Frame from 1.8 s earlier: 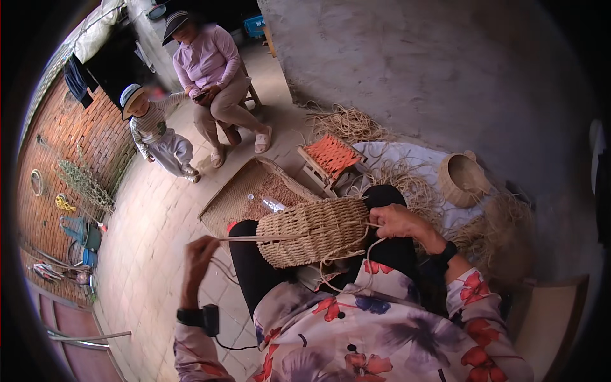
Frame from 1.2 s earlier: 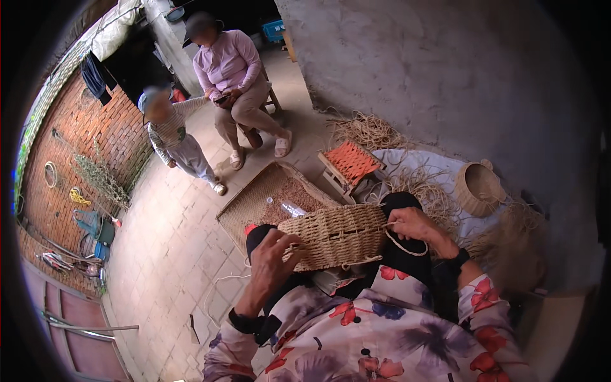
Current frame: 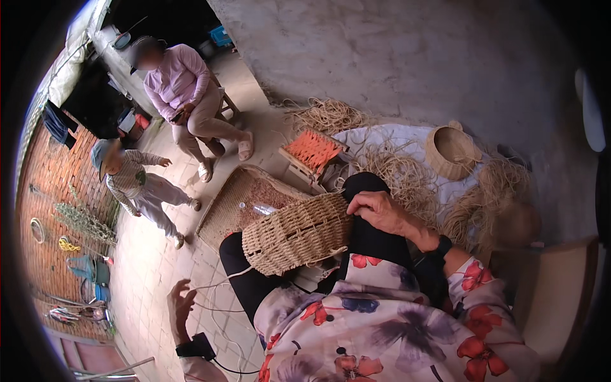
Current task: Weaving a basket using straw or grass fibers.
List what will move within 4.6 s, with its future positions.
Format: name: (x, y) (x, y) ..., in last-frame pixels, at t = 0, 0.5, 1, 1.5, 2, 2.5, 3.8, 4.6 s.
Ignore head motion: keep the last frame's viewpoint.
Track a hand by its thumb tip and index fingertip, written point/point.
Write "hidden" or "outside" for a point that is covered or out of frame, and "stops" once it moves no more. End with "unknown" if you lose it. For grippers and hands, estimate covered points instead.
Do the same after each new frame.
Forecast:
large oval woven straw basket: (297, 234) (286, 241) (215, 267) (287, 241) (287, 240) (283, 240) (278, 242) (288, 231)
long twisted straw cord: (221, 281) (234, 265) (172, 294) (278, 295) (281, 282) (280, 282) (294, 287) (314, 286)
left hand: (193, 291)/(189, 285) (208, 272)/(206, 268) (165, 312)/(159, 302) (274, 257)/(265, 253) (269, 244)/(266, 243) (270, 248)/(265, 244) (281, 253)/(276, 247) (299, 254)/(295, 239)
right hand: (360, 212)/(353, 209) (316, 218)/(309, 216) (182, 318)/(162, 271) (307, 256)/(299, 254) (298, 238)/(281, 234) (302, 242)/(295, 239) (296, 243)/(292, 241) (311, 238)/(311, 232)

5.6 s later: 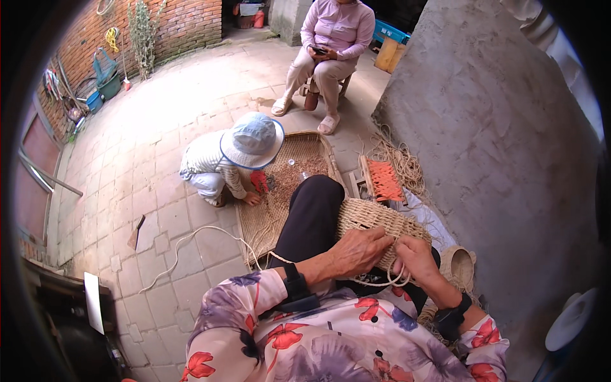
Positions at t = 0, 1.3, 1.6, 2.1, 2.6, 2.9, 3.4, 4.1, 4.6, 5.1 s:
large oval woven straw basket: (384, 227) (384, 244) (401, 244) (387, 240) (382, 238) (380, 240) (383, 240) stops
long twisted straw cord: (372, 284) (394, 269) (408, 238) (374, 281) (367, 282) (367, 281) (368, 282) (361, 278) (386, 276) (358, 281)
left hand: (382, 254)/(389, 241) (380, 243)/(377, 233) (395, 223)/(394, 215) (366, 236)/(365, 230) (370, 241)/(370, 236) (361, 240)/(362, 235) (370, 248)/(375, 240) (370, 239)/(368, 234) (358, 230)/(355, 226) (321, 208)/(315, 208)
right hand: (396, 245)/(394, 254) (415, 255)/(419, 239) (420, 224)/(416, 213) (399, 242)/(399, 235) (386, 246)/(388, 243) (390, 245)/(393, 245) (382, 258)/(380, 251) (390, 249)/(379, 238) (434, 240)/(435, 229) (419, 251)/(417, 255)

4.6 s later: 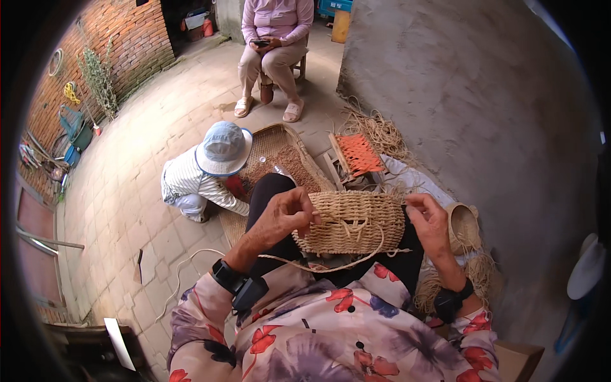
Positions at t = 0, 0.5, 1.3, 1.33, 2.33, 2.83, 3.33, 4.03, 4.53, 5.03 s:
long twisted straw cord: (353, 262) (329, 271) (345, 281) (345, 281) (258, 220) (323, 287) (249, 235) (237, 222) (412, 263) (188, 223)
left hand: (309, 218)/(306, 214) (271, 202)/(266, 203) (312, 225)/(311, 218) (313, 225)/(312, 218) (199, 212)/(194, 210) (306, 228)/(305, 223) (175, 220)/(174, 216) (158, 219)/(158, 221) (311, 229)/(307, 224) (143, 233)/(141, 234)
right hand: (407, 207)/(407, 195) (394, 223)/(395, 228) (389, 230)/(391, 237) (389, 230)/(391, 237) (402, 228)/(393, 219) stops

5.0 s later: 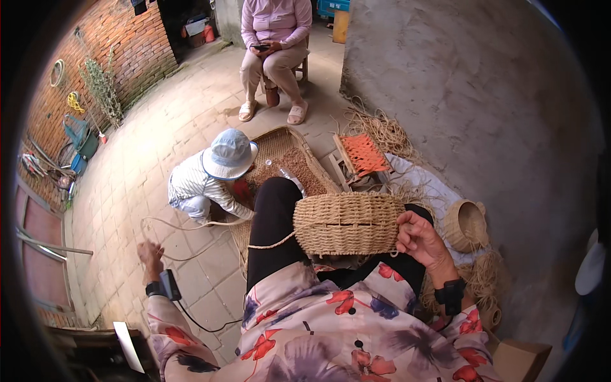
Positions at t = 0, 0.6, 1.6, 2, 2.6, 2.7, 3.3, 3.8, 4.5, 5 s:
large oval woven straw basket: (348, 223) (348, 224) (348, 208) (343, 216) (336, 215) (343, 221) (343, 221) (343, 221) (339, 220) (344, 220)
long twisted straw cord: (196, 227) (262, 210) (262, 201) (362, 224) (364, 231) (369, 230) (392, 264) (397, 301) stops
left hand: (151, 238)/(150, 239) (295, 237)/(290, 227) (305, 228)/(301, 221) (344, 236)/(346, 224) (348, 266)/(355, 249) (333, 250)/(334, 228) (304, 286)/(299, 288) (334, 258)/(342, 260) (337, 241)/(348, 237) (335, 258)/(345, 248)
right hand: (408, 227)/(401, 220) (392, 220)/(387, 215) (344, 219)/(326, 213) (379, 234)/(345, 232) (377, 198)/(363, 207) (414, 187)/(398, 186) (470, 215)/(465, 211) (412, 223)/(409, 220) (386, 223)/(389, 222) (382, 219)/(389, 218)

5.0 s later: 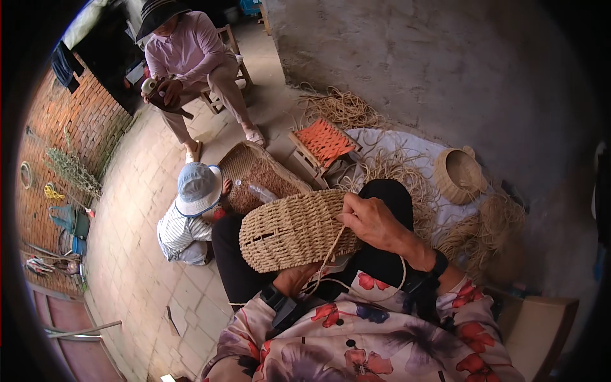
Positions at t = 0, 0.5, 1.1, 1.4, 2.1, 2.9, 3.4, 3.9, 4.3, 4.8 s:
long twisted straw cord: (382, 300) (381, 304) (381, 303) (380, 304) (353, 280) (366, 235) (355, 276) stops
left hand: (312, 267)/(321, 253) (314, 264)/(319, 247) (309, 235)/(329, 230) (310, 235)/(329, 230) (308, 237)/(322, 230) (310, 240)/(325, 229) (302, 234)/(323, 227) (305, 258)/(319, 248) (306, 260)/(319, 248) (311, 265)/(320, 251)
right hand: (340, 216)/(348, 212) (341, 222)/(340, 219) (340, 227)/(340, 224) (340, 230)/(339, 223) (320, 206)/(313, 190) (319, 250)/(304, 242) (333, 223)/(326, 218) (339, 231)/(328, 225) (328, 223)/(325, 220) (328, 228)/(322, 223)

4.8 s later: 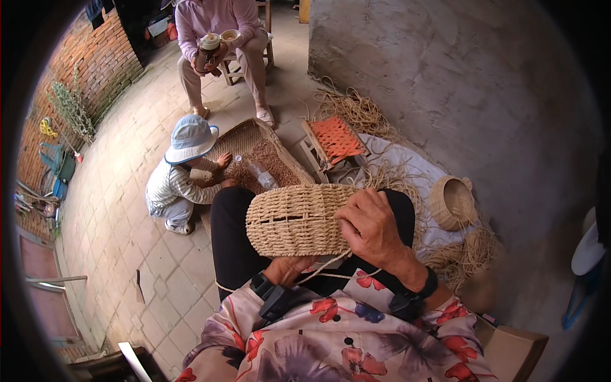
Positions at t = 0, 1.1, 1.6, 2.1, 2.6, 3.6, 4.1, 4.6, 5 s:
large oval woven straw basket: (308, 221) (305, 219) (317, 229) (315, 218) (329, 218) (322, 218) stops
long twisted straw cord: (363, 275) (331, 268) (355, 286) (215, 201) (411, 206) (399, 210) (407, 213) (394, 210) (173, 207)
left hand: (308, 257)/(319, 245) (325, 228)/(342, 224) (320, 227)/(320, 214) (126, 149)/(130, 164) (320, 214)/(311, 207) (242, 187)/(241, 190) (274, 205)/(273, 192) (272, 203)/(268, 204) (95, 218)/(98, 222)
right hand: (347, 222)/(344, 215) (348, 223)/(349, 220) (345, 203)/(348, 195) (375, 226)/(378, 230) (471, 190)/(472, 193) (427, 201)/(429, 203) (448, 192)/(439, 193) (435, 193)/(432, 194) (407, 203)/(407, 204)

